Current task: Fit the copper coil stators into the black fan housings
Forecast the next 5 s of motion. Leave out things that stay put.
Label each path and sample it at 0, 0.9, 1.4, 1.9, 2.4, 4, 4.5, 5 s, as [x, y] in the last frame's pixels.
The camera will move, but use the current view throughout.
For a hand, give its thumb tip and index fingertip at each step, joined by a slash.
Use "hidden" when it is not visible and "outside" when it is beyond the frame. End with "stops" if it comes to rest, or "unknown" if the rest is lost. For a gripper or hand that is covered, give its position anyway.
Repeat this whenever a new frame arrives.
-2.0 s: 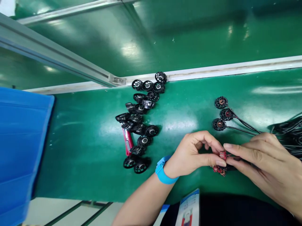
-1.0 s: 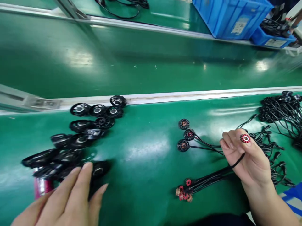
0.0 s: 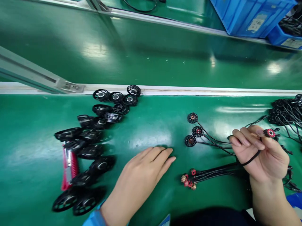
red copper coil stator with cable: [270, 133] [205, 170] [203, 169] [248, 142] [228, 160] [197, 161] stops
black fan housing: hidden hidden hidden [179, 167] [190, 161] [195, 162] stops
thin dark-handled screwdriver: hidden [229, 175] [230, 181] [240, 172] [249, 163] [230, 167] [222, 166] [215, 172]
left hand: [173, 158]/[173, 150] [214, 181]/[208, 167] [211, 176]/[206, 166] [181, 176]/[185, 163] [194, 171]/[193, 157] [199, 168]/[197, 157] stops
right hand: [262, 135]/[260, 141] [211, 170]/[210, 171] [211, 167]/[208, 168] [247, 142]/[242, 147] [227, 159]/[226, 157] [231, 179]/[226, 172] [217, 177]/[226, 181] [203, 171]/[214, 183]

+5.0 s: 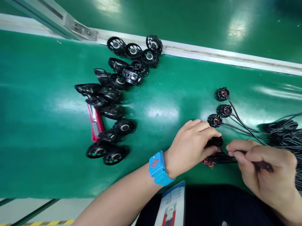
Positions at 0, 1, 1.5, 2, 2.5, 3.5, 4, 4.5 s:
red copper coil stator with cable: [218, 142] [215, 138] [213, 122] stops
black fan housing: [217, 142] [214, 138] [212, 122] stops
red copper coil stator with cable: hidden hidden hidden hidden hidden [229, 142] [226, 149] [230, 156]
thin dark-handled screwdriver: [250, 159] [277, 160] [266, 160] [257, 160] [250, 160] [260, 164] [258, 167] [268, 181]
bare copper coil stator with cable: hidden hidden hidden [217, 167] [214, 145] [210, 154] hidden hidden
left hand: [216, 147]/[218, 137] [217, 144]/[218, 134] [216, 162]/[214, 157] [220, 140]/[214, 146] [223, 158]/[221, 144] [220, 163]/[221, 158] [233, 165]/[221, 145] [235, 168]/[223, 154]
right hand: [232, 155]/[246, 170] [261, 160]/[264, 152] unknown

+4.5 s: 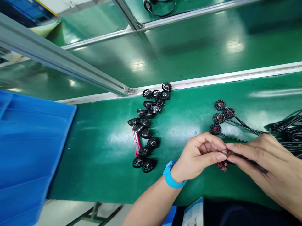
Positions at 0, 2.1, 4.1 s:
red copper coil stator with cable: [226, 152] [251, 148] hidden
left hand: [229, 160]/[221, 151] [187, 144]/[181, 130] unknown
right hand: [233, 155]/[229, 148] [251, 152]/[247, 149] unknown

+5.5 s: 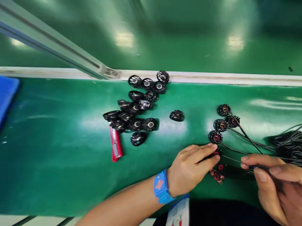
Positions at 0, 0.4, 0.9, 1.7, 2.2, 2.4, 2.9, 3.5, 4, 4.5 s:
red copper coil stator with cable: [217, 153] [216, 153] [218, 153] [217, 146] [216, 142] stops
black fan housing: [215, 154] [214, 154] [216, 153] [217, 155] [216, 141] stops
thin dark-handled screwdriver: [252, 166] [248, 165] [247, 168] [268, 169] [281, 170] [287, 170] [277, 172] [289, 168] [290, 167] [279, 162]
bare copper coil stator with cable: hidden hidden hidden hidden [222, 182] [222, 182] [216, 195] [216, 209] stops
left hand: [212, 160]/[218, 159] [212, 161]/[219, 159] [213, 160]/[216, 161] [221, 164]/[217, 157] [218, 170]/[219, 164] [214, 173]/[217, 164] [216, 171]/[221, 167] [229, 193]/[237, 160] [228, 194]/[234, 168] [223, 174]/[227, 174]
right hand: [252, 173]/[267, 180] [246, 178]/[256, 174] [245, 176]/[253, 167] unknown

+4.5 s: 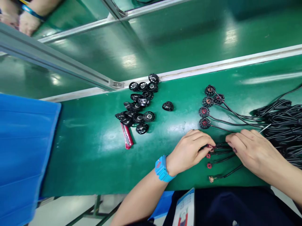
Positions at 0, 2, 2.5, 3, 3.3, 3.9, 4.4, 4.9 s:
red copper coil stator with cable: [211, 148] hidden hidden [217, 141] [219, 141] [221, 142] [231, 138] outside
black fan housing: [168, 106] [168, 106] [168, 106] [168, 106] [168, 106] [168, 106] [168, 106] [178, 114]
thin dark-handled screwdriver: [262, 131] hidden hidden [239, 145] [248, 148] [251, 151] [257, 143] hidden

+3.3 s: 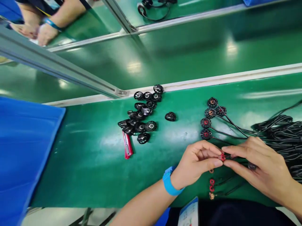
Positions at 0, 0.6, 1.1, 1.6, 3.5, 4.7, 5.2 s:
red copper coil stator with cable: [222, 156] [224, 158] [234, 154] outside hidden [215, 148] [216, 149]
black fan housing: [170, 116] [170, 116] [170, 116] [181, 125] [213, 151] [215, 149] [215, 149]
thin dark-handled screwdriver: [252, 166] [255, 171] [261, 162] hidden [253, 136] hidden hidden
left hand: [226, 166]/[218, 157] [226, 158]/[221, 157] [211, 149]/[210, 138] [182, 129]/[184, 119] [222, 157]/[220, 149] [218, 154]/[212, 151] [218, 154]/[212, 152]
right hand: [227, 160]/[225, 152] [228, 161]/[226, 154] [238, 154]/[235, 155] [301, 121]/[297, 133] [226, 159]/[221, 156] unknown

